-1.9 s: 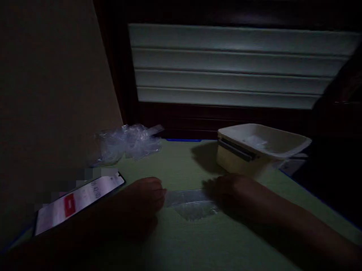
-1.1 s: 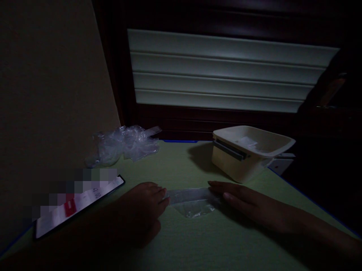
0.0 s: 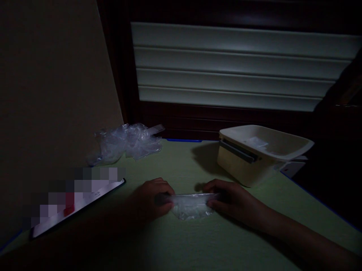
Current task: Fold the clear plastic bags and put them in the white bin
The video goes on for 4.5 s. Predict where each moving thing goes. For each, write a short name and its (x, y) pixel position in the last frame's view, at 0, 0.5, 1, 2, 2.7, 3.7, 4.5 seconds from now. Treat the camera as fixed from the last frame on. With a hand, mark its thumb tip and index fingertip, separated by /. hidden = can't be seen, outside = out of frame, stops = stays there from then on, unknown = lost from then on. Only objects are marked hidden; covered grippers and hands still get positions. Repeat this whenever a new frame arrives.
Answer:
folded clear plastic bag: (191, 205) (194, 204) (192, 201) (194, 201) (185, 206) (185, 190) (183, 196)
left hand: (170, 203)/(171, 202) (166, 204)/(174, 210) (157, 219)/(174, 213) (162, 227)/(176, 214) (170, 217)/(184, 216) (180, 204)/(181, 210) (180, 201)/(177, 211)
right hand: (209, 202)/(203, 196) (218, 197)/(214, 206) (222, 199)/(210, 198) (225, 212)/(215, 189) (203, 213)/(189, 212) (192, 210)/(192, 213) (194, 207)/(197, 204)

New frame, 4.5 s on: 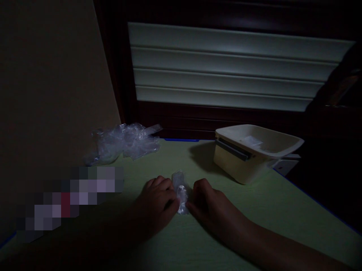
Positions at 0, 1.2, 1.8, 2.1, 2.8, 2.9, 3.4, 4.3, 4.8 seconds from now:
folded clear plastic bag: (180, 194) (179, 189) (184, 189) (183, 189) (184, 190) (183, 190) (183, 187) (182, 196) (178, 202)
left hand: (177, 199)/(175, 208) (178, 201)/(180, 194) (181, 208)/(185, 203) (180, 208)/(185, 199) (179, 209)/(184, 200) (177, 204)/(184, 200) (179, 204)/(182, 197) (172, 194)/(179, 189) (173, 195)/(173, 194)
right hand: (191, 204)/(194, 201) (190, 207)/(183, 207) (194, 206)/(187, 208) (195, 207)/(182, 199) (191, 201)/(184, 202) (191, 201)/(184, 202) (192, 199)/(187, 203) (193, 201)/(187, 186) (191, 206)/(181, 206)

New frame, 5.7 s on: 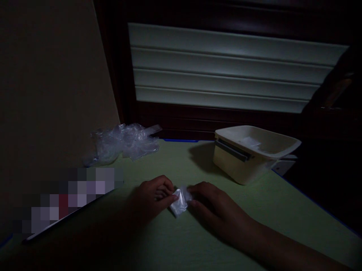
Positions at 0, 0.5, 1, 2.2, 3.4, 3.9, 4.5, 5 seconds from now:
folded clear plastic bag: (180, 201) (186, 209) (188, 199) (186, 204) (247, 143) (238, 146) hidden hidden
left hand: (176, 198)/(172, 196) (179, 202)/(174, 201) (180, 197)/(175, 205) (180, 202)/(179, 204) unknown
right hand: (192, 203)/(185, 197) (188, 212)/(182, 202) (190, 199)/(193, 200) (189, 198)/(190, 199) (242, 123)/(241, 122) (237, 143)/(235, 142) (234, 131)/(233, 129) (174, 143)/(168, 139)

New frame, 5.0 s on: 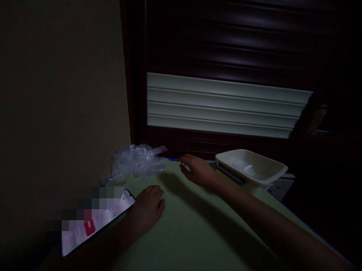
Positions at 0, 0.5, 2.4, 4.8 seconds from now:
clear plastic glove-shaped bag: hidden (154, 167) (187, 214) (186, 214)
left hand: (162, 198)/(165, 196) (163, 200)/(165, 200) (181, 207)/(182, 212) (165, 190)/(164, 188)
right hand: (182, 166)/(177, 162) (159, 170)/(159, 164) (197, 202)/(196, 207) (199, 200)/(199, 194)

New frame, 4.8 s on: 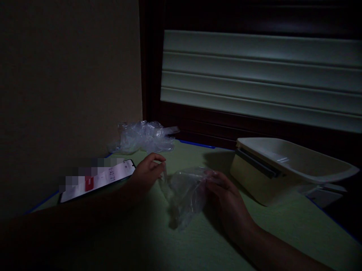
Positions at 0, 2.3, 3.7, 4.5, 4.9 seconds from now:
clear plastic glove-shaped bag: (186, 194) (190, 196) (196, 213) (196, 221) (197, 221)
left hand: (167, 164)/(166, 162) (184, 199)/(182, 170) (168, 185)/(167, 188) (142, 183)/(145, 174) (116, 188)/(119, 169)
right hand: (205, 182)/(206, 177) (205, 181)/(204, 185) (216, 167)/(217, 164) (205, 177)/(205, 168) (206, 176)/(205, 168)

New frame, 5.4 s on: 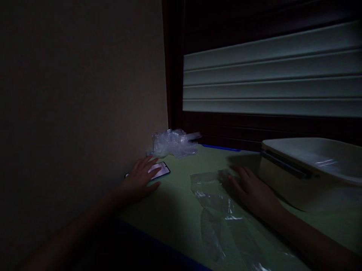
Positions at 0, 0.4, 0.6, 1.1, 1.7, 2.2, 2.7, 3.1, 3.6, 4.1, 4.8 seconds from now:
clear plastic glove-shaped bag: (224, 216) (223, 213) (224, 210) (220, 203) (223, 209) (223, 207) (226, 212) (226, 206) (222, 206) (223, 203) (218, 196)
left hand: (157, 182)/(162, 170) (201, 189)/(202, 169) (206, 187)/(210, 173) (198, 180)/(200, 178) (197, 172)/(197, 178) (188, 168)/(193, 166) (204, 193)/(208, 179) (204, 190)/(204, 176) (206, 192)/(201, 173) (205, 192)/(200, 173) (203, 188)/(197, 170)
right hand: (229, 177)/(228, 169) (233, 177)/(229, 169) (236, 178)/(231, 169) (237, 177)/(228, 171) (232, 177)/(226, 170) (223, 184)/(223, 188) (238, 171)/(232, 168) (247, 174)/(240, 161) (210, 172)/(204, 164) (227, 183)/(225, 170) (227, 190)/(225, 187)

